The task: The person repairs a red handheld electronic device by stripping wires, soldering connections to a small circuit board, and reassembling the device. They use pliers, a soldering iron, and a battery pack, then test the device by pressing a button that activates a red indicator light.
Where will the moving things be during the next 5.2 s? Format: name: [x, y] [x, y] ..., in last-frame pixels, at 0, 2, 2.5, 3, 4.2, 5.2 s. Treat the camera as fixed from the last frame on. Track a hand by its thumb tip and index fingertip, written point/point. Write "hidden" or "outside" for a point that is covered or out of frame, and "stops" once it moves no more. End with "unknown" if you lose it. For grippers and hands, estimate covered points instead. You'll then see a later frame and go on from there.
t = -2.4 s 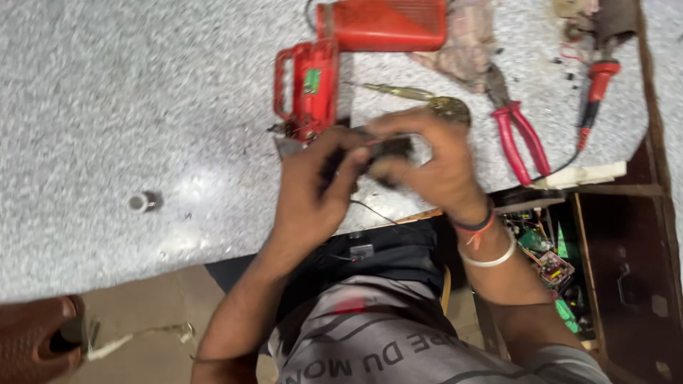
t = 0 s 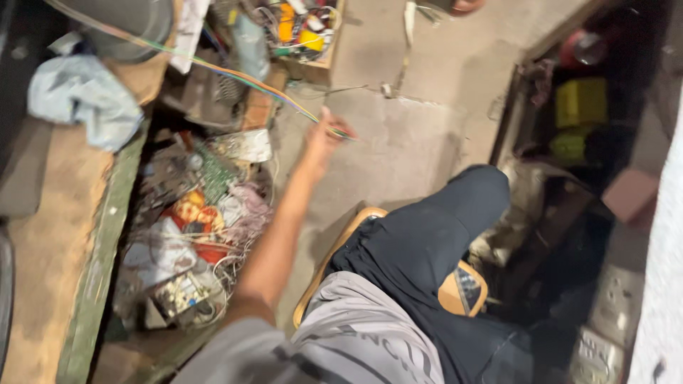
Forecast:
multicoloured wire bundle: [237, 77] hidden hidden hidden [307, 142] [245, 158]
small red wire cutters: hidden hidden hidden outside outside [321, 214]

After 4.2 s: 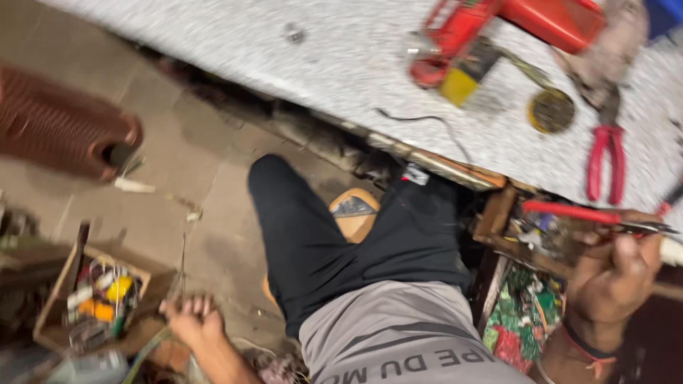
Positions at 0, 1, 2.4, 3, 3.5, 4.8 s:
multicoloured wire bundle: [147, 352] outside outside outside hidden hidden
small red wire cutters: [603, 219] [229, 344] [215, 345] [217, 347] [285, 184] [546, 150]
left hand: [147, 284]/[167, 271] [228, 377]/[249, 369] [217, 378]/[242, 375] [218, 376]/[244, 374] [226, 275]/[249, 277] [533, 136]/[550, 109]
right hand: [622, 237]/[609, 222] [236, 349]/[238, 348] [228, 348]/[227, 351] [230, 349]/[223, 336] [276, 217]/[284, 182] [541, 151]/[541, 118]

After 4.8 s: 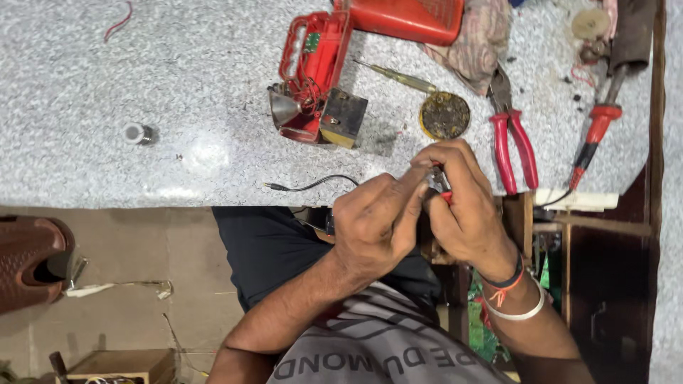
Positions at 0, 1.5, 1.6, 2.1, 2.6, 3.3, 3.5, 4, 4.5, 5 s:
small red wire cutters: [443, 187] [418, 183] [408, 186] [421, 171] [415, 183] [410, 192] [402, 200] [537, 144] [547, 111] [547, 111]
short thin black wire: hidden [376, 174] [370, 176] [353, 155] [387, 166] [352, 164] [375, 185] [355, 156] [385, 193] [357, 168]
left hand: [421, 189]/[424, 165] [295, 115]/[313, 161] [289, 116]/[309, 161] [331, 180]/[278, 140] [378, 176]/[378, 163] [392, 193]/[384, 189] [391, 198]/[379, 201] [331, 179]/[336, 194] [380, 194]/[378, 186] [366, 206]/[375, 177]
right hand: [438, 190]/[425, 159] [373, 187]/[393, 166] [364, 187]/[381, 169] [391, 157]/[399, 152] [400, 172]/[391, 147] [398, 187]/[393, 174] [383, 191]/[386, 185] [515, 146]/[531, 128] [420, 184]/[437, 159] [394, 191]/[399, 185]

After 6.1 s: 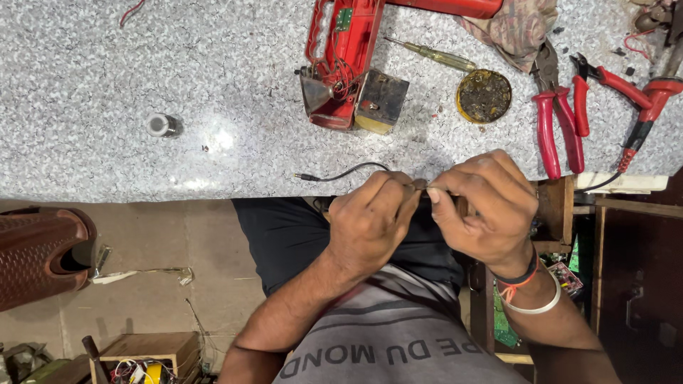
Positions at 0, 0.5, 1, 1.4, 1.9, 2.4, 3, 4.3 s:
black and yellow battery: [381, 102] [382, 105] [371, 114] stops
open red torch housing with reflector: [341, 58] [341, 58] [352, 50] [379, 55] stops
short thin black wire: [419, 187] [359, 185] [348, 180] [370, 185] [421, 191] [468, 181] [489, 179] [437, 149]
round yellow flux tin: [483, 96] [483, 96] [483, 96] [483, 96] [483, 96] [483, 96] [483, 96] [487, 111]
left hand: [417, 190]/[405, 193] [347, 180]/[333, 186] [327, 171]/[314, 182] [325, 166]/[320, 175] [383, 179]/[379, 184] [453, 194]/[453, 170] [475, 184]/[483, 171] [434, 161]/[434, 143]
right hand: [434, 186]/[443, 183] [366, 137]/[395, 88] [351, 149]/[389, 120] [397, 190]/[397, 160] [453, 194]/[453, 186] [492, 186]/[500, 178] [498, 185]/[507, 179] [459, 137]/[519, 67]

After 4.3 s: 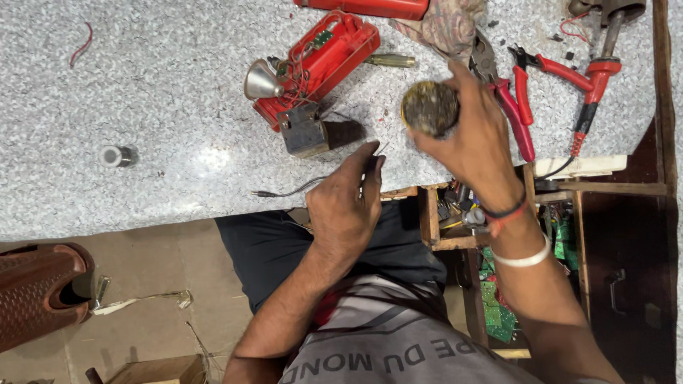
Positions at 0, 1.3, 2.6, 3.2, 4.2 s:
short thin black wire: [378, 153] [388, 157] [265, 120] [271, 115] [267, 119]
round yellow flux tin: [430, 109] [418, 159] [407, 146] stops
red soldering iron: [602, 74] [602, 74] hidden [544, 140] [400, 140]
left hand: [377, 164]/[373, 146] [397, 158]/[385, 150] [282, 131]/[274, 137] [293, 131]/[284, 135] [291, 132]/[285, 130]
right hand: [409, 137]/[455, 63] [396, 177]/[430, 128] [597, 200]/[587, 176] [581, 168]/[578, 140] [437, 170]/[428, 148]

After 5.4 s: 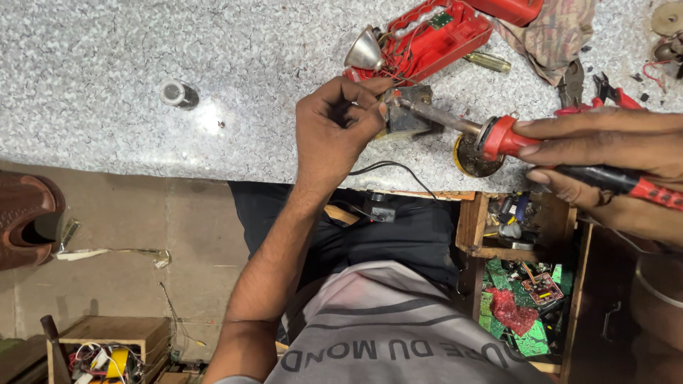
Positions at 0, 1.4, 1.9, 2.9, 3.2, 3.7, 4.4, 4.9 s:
short thin black wire: [382, 97] [353, 117] [353, 117] [353, 117] [353, 117] [353, 117] [368, 115] [425, 120]
red soldering iron: [504, 139] [582, 144] [596, 173] [594, 181] [594, 179] [607, 158] [620, 161] [595, 144]
small solder wire spool: [177, 95] [236, 106] [473, 177] [465, 164] [446, 153] [252, 94] [254, 99] [254, 99]
left hand: [379, 109]/[373, 110] [221, 85]/[240, 90] [458, 186]/[452, 180] [469, 176]/[450, 171] [434, 163]/[420, 162] [274, 94]/[242, 66] [334, 132]/[344, 122] [422, 132]/[417, 117]
right hand: [560, 182]/[553, 161] [612, 174]/[614, 164] [648, 194]/[622, 182] [640, 204]/[617, 181] [640, 201]/[620, 178] [648, 182]/[628, 167] [657, 197]/[638, 176] [502, 190]/[550, 182]

